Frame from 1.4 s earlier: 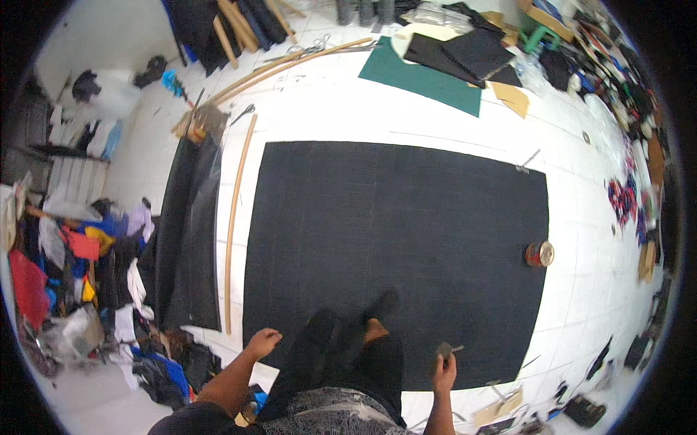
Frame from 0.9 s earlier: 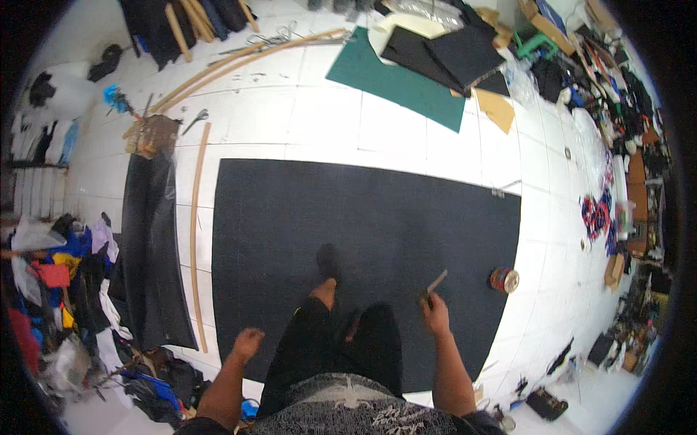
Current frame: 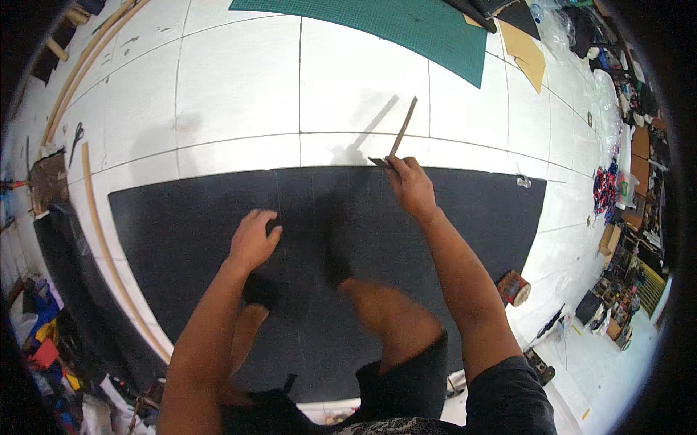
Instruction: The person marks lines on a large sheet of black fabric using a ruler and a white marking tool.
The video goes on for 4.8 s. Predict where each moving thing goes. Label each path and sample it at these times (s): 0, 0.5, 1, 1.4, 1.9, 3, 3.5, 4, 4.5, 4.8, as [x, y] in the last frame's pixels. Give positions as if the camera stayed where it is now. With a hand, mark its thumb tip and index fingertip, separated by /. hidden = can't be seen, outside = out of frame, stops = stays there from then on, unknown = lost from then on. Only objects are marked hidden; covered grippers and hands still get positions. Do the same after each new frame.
metal fabric clamp with long rod: [389, 159] [375, 138] [369, 140] [365, 135] [347, 184] [348, 178] [347, 173] stops
left hand: [277, 232]/[272, 216] [302, 191]/[294, 170] [301, 192]/[293, 163] [302, 191]/[295, 169] [303, 183]/[296, 171] [326, 184]/[332, 167] [332, 182]/[340, 162] [330, 183]/[341, 168] [328, 185]/[334, 164] [247, 236]/[240, 218]
right hand: [391, 173]/[392, 162] [378, 152]/[371, 138] [365, 154]/[380, 132] [366, 150]/[370, 129] [355, 194]/[350, 169] [345, 180]/[342, 189] [347, 169]/[340, 181] [336, 174]/[334, 185] [330, 194]/[340, 189] [351, 253]/[354, 253]

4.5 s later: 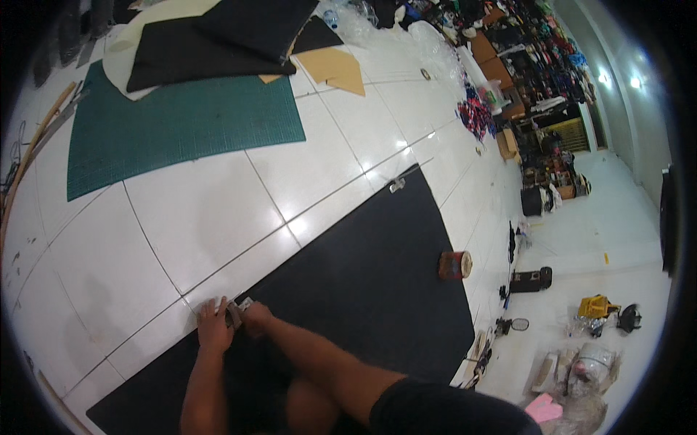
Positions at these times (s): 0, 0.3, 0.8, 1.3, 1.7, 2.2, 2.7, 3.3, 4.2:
left hand: [230, 324]/[222, 303] [204, 407]/[189, 396] outside outside outside [240, 339]/[219, 363] outside [411, 19]/[409, 20] [424, 10]/[426, 12]
right hand: [237, 326]/[242, 315] [286, 369]/[290, 363] [405, 429]/outside [639, 266]/[630, 272] unknown

